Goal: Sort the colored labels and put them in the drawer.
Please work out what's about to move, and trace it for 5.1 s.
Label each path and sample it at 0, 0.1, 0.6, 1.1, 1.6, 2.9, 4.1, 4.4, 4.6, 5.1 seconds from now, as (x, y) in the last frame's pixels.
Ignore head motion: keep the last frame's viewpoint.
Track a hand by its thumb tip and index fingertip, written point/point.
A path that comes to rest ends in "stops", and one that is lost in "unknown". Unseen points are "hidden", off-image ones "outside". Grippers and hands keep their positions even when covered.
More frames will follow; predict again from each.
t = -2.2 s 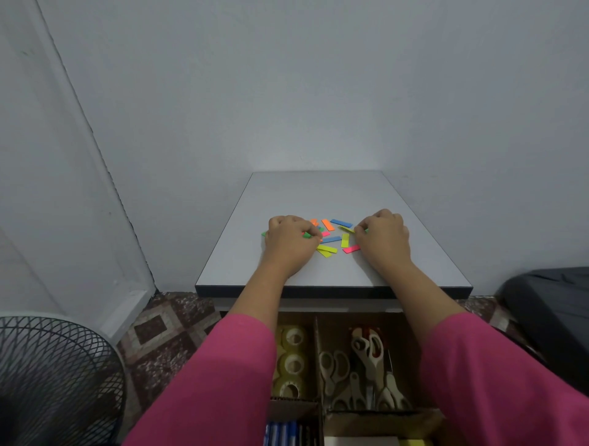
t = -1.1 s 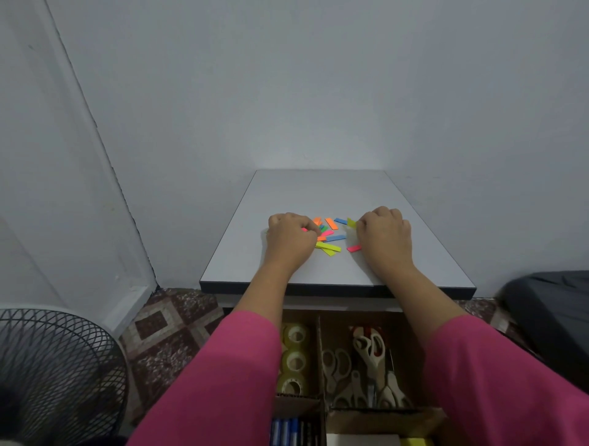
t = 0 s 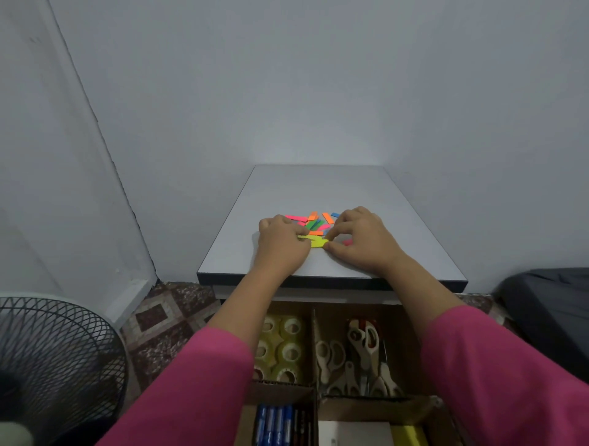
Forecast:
yellow label: (318, 245) (318, 245) (319, 248) (320, 248) (329, 244) hidden hidden outside outside outside
yellow label: (311, 238) (316, 239) (314, 241) (318, 243) (317, 232) (371, 413) hidden hidden hidden hidden
left hand: (303, 233)/(305, 224) (306, 233)/(307, 229) (302, 227)/(314, 227) (308, 233)/(313, 234) (304, 226)/(310, 225) (360, 403)/(373, 402) (338, 407)/(356, 403) (324, 388)/(341, 387) (320, 384)/(337, 382) (319, 383)/(334, 380)
right hand: (325, 238)/(325, 237) (326, 240)/(325, 237) (328, 244)/(330, 239) (331, 246)/(332, 237) (336, 248)/(337, 246) outside/(427, 427) outside/(412, 444) outside outside outside/(342, 442)

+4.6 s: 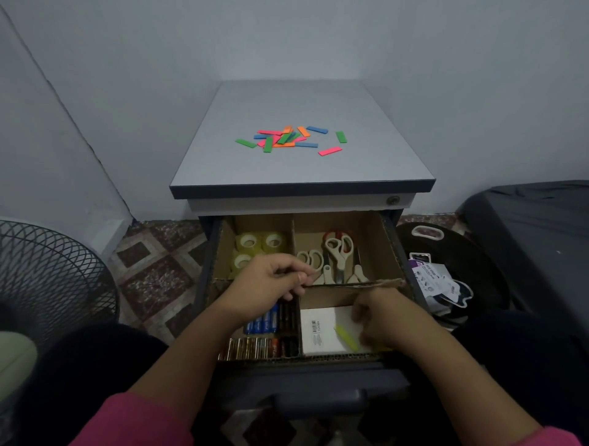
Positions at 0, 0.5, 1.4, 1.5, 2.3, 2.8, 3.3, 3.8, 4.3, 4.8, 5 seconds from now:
yellow label: (346, 337) (330, 340) (310, 325) (310, 325) (310, 325) (310, 325) (310, 325) (307, 326) (306, 324) stops
right hand: (363, 340)/(350, 323) (336, 341)/(320, 321) (335, 348)/(341, 325) (336, 349)/(340, 325) (321, 350)/(335, 328) (335, 348)/(341, 325) (344, 336)/(340, 329) (318, 335)/(302, 318) (315, 328)/(299, 319) (319, 325)/(306, 318) (379, 307)/(372, 308)

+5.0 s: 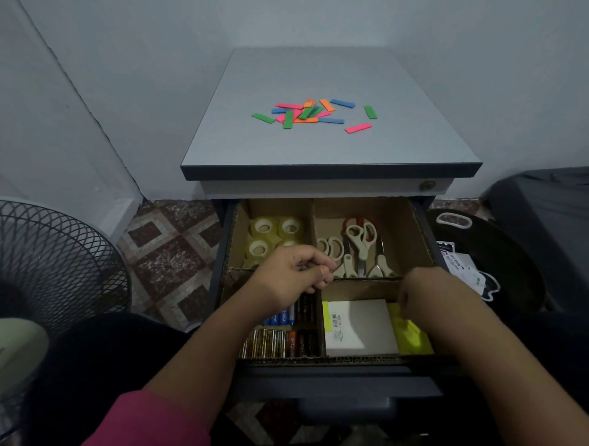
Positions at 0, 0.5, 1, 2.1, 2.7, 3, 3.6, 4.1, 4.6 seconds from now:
yellow label: (413, 335) (412, 339) (362, 334) (333, 318) stops
yellow label: hidden hidden hidden hidden hidden hidden (385, 321) (366, 325) (344, 319)
right hand: (408, 303)/(399, 303) (407, 311)/(403, 307) (375, 340)/(367, 320) (340, 317)/(335, 306) (343, 322)/(346, 312) (408, 306)/(403, 306) (396, 314)/(389, 314) (372, 338)/(355, 307) (342, 327)/(340, 297)

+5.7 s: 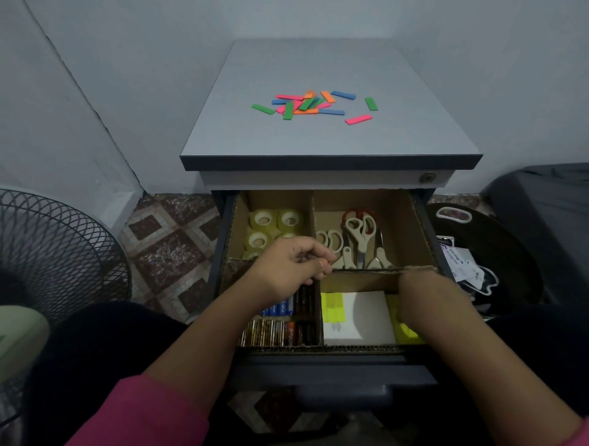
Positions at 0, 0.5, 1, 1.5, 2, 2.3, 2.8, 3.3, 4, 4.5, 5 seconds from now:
yellow label: (408, 330) (382, 322) (356, 315) (352, 313) (341, 308) stops
yellow label: hidden (408, 334) (408, 334) (408, 334) (408, 334) (408, 334) (408, 334) (408, 334) (408, 334) (403, 332) (346, 307)
right hand: (407, 300)/(402, 295) (393, 313)/(388, 300) (359, 325)/(348, 300) (356, 328)/(345, 300) (336, 324)/(330, 293) (335, 319)/(324, 294) (335, 319)/(335, 308) (335, 321)/(330, 299) (403, 302)/(396, 303) (398, 303)/(391, 303) (351, 297)/(344, 297)

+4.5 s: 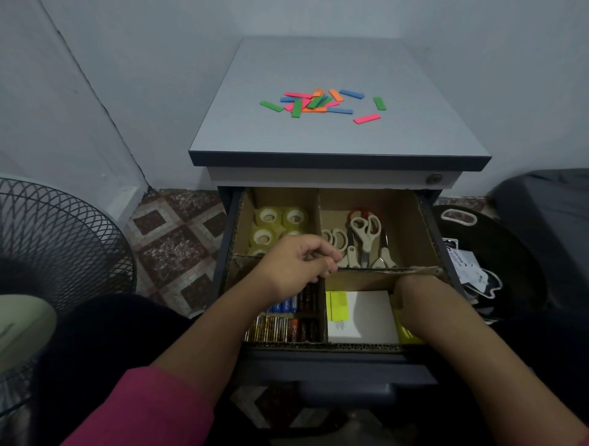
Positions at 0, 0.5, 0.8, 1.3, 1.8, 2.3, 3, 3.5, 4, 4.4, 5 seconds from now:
yellow label: (407, 332) (351, 305) (353, 306) (348, 306) (346, 306) hidden hidden hidden hidden hidden (344, 306)
left hand: (331, 260)/(344, 256) (330, 260)/(344, 257) (330, 260)/(342, 257) (329, 260)/(342, 257) (330, 260)/(344, 256) (350, 299)/(354, 296) (351, 299)/(351, 298) (357, 297)/(355, 292) (355, 296)/(352, 293) (345, 289)/(353, 297) (325, 214)/(345, 203)
right hand: (402, 303)/(395, 303) (355, 296)/(348, 296) (362, 292)/(345, 290) (353, 315)/(354, 314) (343, 318)/(340, 297) (346, 314)/(340, 299) (348, 305)/(343, 297) (347, 301)/(337, 290) (348, 303)/(338, 290) (345, 309)/(341, 297) (361, 207)/(349, 203)

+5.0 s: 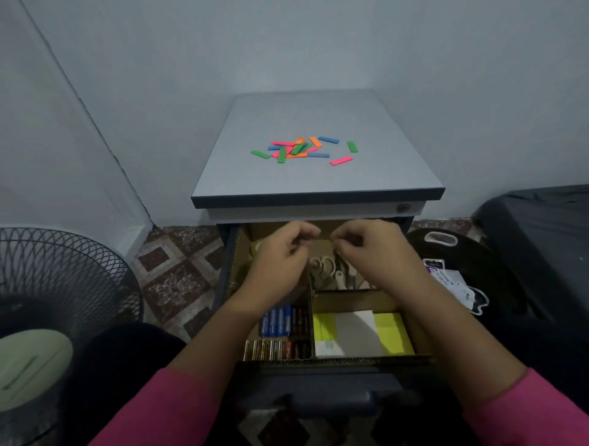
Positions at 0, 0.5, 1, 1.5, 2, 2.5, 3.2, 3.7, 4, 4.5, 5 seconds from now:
pink label: (341, 161) (341, 161) (327, 167) stops
pink label: (276, 154) (276, 154) (279, 152) (282, 150) (309, 164) stops
pink label: hidden hidden (290, 147) (290, 147) (288, 148) (285, 149) (303, 166) stops
pink label: (283, 143) (283, 143) (283, 143) (283, 143) (283, 143) (283, 143) (283, 143) (288, 143) (283, 140) (305, 144) (305, 166)
left hand: (307, 244)/(322, 233) (289, 170)/(297, 158) (273, 145)/(275, 148) (270, 147)/(272, 152) (301, 155)/(303, 158) (278, 145)/(274, 144) (289, 143)/(293, 148) (275, 138)/(277, 141) (277, 143)/(274, 147) (298, 153)/(299, 146) (293, 142)/(302, 145)
right hand: (335, 236)/(326, 233) (357, 166)/(348, 160) (327, 158)/(323, 161) (331, 154)/(325, 157) stops

